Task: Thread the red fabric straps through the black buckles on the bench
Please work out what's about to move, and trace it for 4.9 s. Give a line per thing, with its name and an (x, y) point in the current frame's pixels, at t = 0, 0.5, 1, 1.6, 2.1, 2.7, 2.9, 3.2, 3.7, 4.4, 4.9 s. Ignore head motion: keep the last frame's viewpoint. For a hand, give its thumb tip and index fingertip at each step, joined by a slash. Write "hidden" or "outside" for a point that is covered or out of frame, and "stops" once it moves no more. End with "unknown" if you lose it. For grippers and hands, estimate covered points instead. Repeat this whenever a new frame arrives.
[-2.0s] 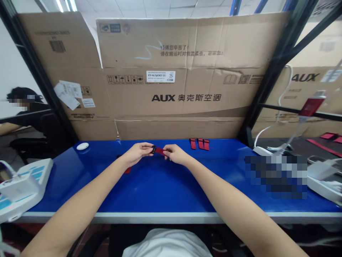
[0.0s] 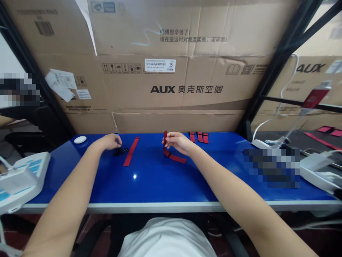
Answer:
red fabric strap: (168, 154) (168, 154) (168, 154) (168, 154) (163, 148) (163, 148) (164, 150) (160, 150) (161, 147) (153, 141) (158, 142)
black plastic buckle: (167, 154) (167, 154) (168, 154) (168, 154) (168, 153) (168, 151) (168, 151) (166, 150) (162, 147) (157, 144) hidden
black plastic buckle: (117, 150) (116, 147) (121, 141) (144, 149) (154, 143) (159, 145) (158, 148) (159, 150) (158, 147) (149, 136) hidden
left hand: (119, 147)/(121, 145) (118, 151)/(120, 148) (124, 147)/(126, 143) (148, 149)/(148, 146) (154, 142)/(156, 138) (159, 146)/(159, 143) (161, 147)/(159, 144) (162, 146)/(161, 145) (159, 145)/(158, 142) (148, 130)/(147, 134) (159, 138)/(159, 136)
right hand: (165, 140)/(167, 139) (166, 140)/(167, 139) (165, 140)/(167, 139) (165, 141)/(166, 140) (159, 145)/(161, 147) (160, 142)/(160, 143) (163, 144)/(164, 146) (161, 147)/(163, 149) (167, 149)/(166, 145) (160, 145)/(157, 142) (158, 144)/(161, 148)

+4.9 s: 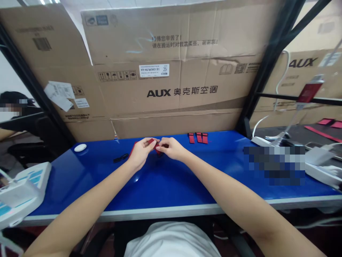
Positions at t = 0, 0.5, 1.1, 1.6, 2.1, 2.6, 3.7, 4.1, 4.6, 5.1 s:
black plastic buckle: hidden hidden hidden hidden hidden (163, 148) (159, 143) stops
left hand: (157, 142)/(157, 140) (155, 139)/(156, 139) (157, 141)/(158, 141) (155, 140)/(157, 140) (156, 143)/(155, 143) (153, 147)/(151, 147) (161, 155)/(160, 148) (159, 157)/(155, 148) (159, 157)/(155, 148) (147, 152)/(140, 151)
right hand: (157, 148)/(160, 152) (156, 147)/(157, 150) (158, 146)/(158, 149) (156, 148)/(158, 149) (156, 150)/(157, 142) (161, 153)/(160, 147) (163, 155)/(166, 144) (161, 156)/(165, 144) unknown

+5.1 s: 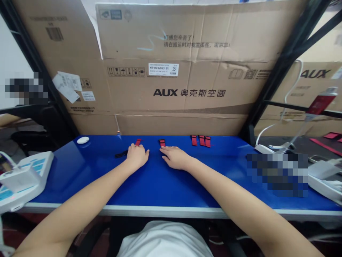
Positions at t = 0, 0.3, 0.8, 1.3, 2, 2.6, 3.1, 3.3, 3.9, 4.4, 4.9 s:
red fabric strap: (162, 144) (186, 139) (193, 140) stops
red fabric strap: (137, 143) (154, 144) (167, 153) (159, 160) (162, 154) (158, 150) (174, 146) (175, 147) (165, 153) (164, 149) (164, 153)
black plastic buckle: (162, 141) (185, 135) (191, 136) stops
black plastic buckle: (162, 143) (186, 137) (192, 138) stops
black plastic buckle: (125, 153) (125, 153) (125, 153) (126, 152) (155, 152) (158, 152) hidden hidden hidden hidden hidden
black plastic buckle: (119, 156) (119, 156) (119, 156) (119, 156) (119, 156) (119, 156) (118, 154) (124, 154) (159, 151) (160, 149) (161, 153)
left hand: (149, 150)/(142, 149) (154, 153)/(154, 149) (158, 152)/(164, 149) (130, 152)/(126, 149) (157, 151)/(159, 148) (162, 155)/(160, 148) (120, 152)/(120, 150) (125, 161)/(126, 156) (161, 150)/(161, 147) (163, 151)/(163, 146) (164, 153)/(164, 150)
right hand: (164, 157)/(160, 149) (186, 148)/(185, 144) (175, 153)/(176, 151) (170, 158)/(167, 153) (164, 152)/(163, 154) (160, 152)/(159, 151) (172, 138)/(173, 139) (172, 138)/(174, 139) (166, 150)/(167, 152) (164, 147)/(162, 141) (168, 151)/(169, 153)

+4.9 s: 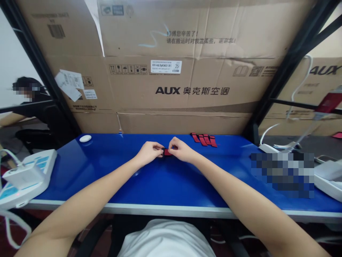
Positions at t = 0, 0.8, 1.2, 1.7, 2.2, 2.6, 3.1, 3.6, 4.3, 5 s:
red fabric strap: (167, 152) (168, 155) (161, 144) (164, 145) (164, 146) (164, 148) (162, 144) (161, 143) (165, 145) (164, 150)
black plastic buckle: (163, 152) (166, 153) (150, 141) hidden hidden hidden hidden hidden hidden (166, 146)
left hand: (166, 152)/(166, 149) (166, 156)/(168, 153) (152, 135)/(149, 139) (165, 142)/(163, 140) (167, 145)/(167, 142) (166, 145)/(166, 146) (164, 141)/(164, 141) (163, 140)/(163, 140) (164, 142)/(160, 139) (160, 154)/(165, 151)
right hand: (170, 150)/(171, 152) (174, 150)/(173, 148) (173, 144)/(174, 143) (164, 148)/(170, 155) (163, 149)/(173, 155) (162, 147)/(168, 152) (164, 147)/(164, 149) (163, 147)/(163, 149) (160, 150)/(162, 140) (172, 149)/(172, 140)

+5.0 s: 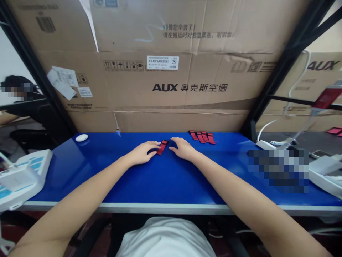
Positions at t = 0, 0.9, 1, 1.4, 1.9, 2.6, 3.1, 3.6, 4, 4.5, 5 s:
red fabric strap: (161, 148) (161, 146) (161, 146) (161, 146) (161, 146) (161, 146) (161, 145) (161, 151) (165, 151) (164, 150) (168, 137)
black plastic buckle: (165, 142) (161, 140) (161, 140) (161, 140) (161, 140) (161, 140) (161, 139) (157, 152) (159, 152) (159, 150) (163, 150)
black plastic buckle: (164, 144) (161, 142) (161, 142) (161, 142) (161, 142) (161, 142) (161, 142) (160, 152) stops

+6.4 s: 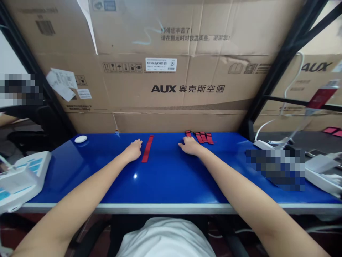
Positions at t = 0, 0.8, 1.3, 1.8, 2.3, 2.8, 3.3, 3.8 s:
red fabric strap: (189, 135) (173, 148) (162, 153) (166, 153) (165, 140) (169, 153) (149, 152) (149, 152)
black plastic buckle: (188, 132) (172, 144) (159, 154) (159, 154) (162, 153) (161, 155) hidden hidden
black plastic buckle: (189, 134) (173, 145) (161, 154) (161, 154) (162, 153) (159, 158) hidden hidden
left hand: (140, 146)/(142, 141) (147, 150)/(148, 144) (167, 160)/(166, 153) (166, 159)/(166, 153) (171, 154)/(171, 152) (167, 145)/(169, 154) (142, 137)/(141, 140) (134, 139)/(132, 140)
right hand: (179, 144)/(183, 141) (176, 149)/(166, 142) (165, 159)/(166, 152) (167, 150)/(171, 153) (168, 143)/(169, 144) (169, 138)/(173, 139) (184, 140)/(184, 137) (185, 145)/(188, 143)

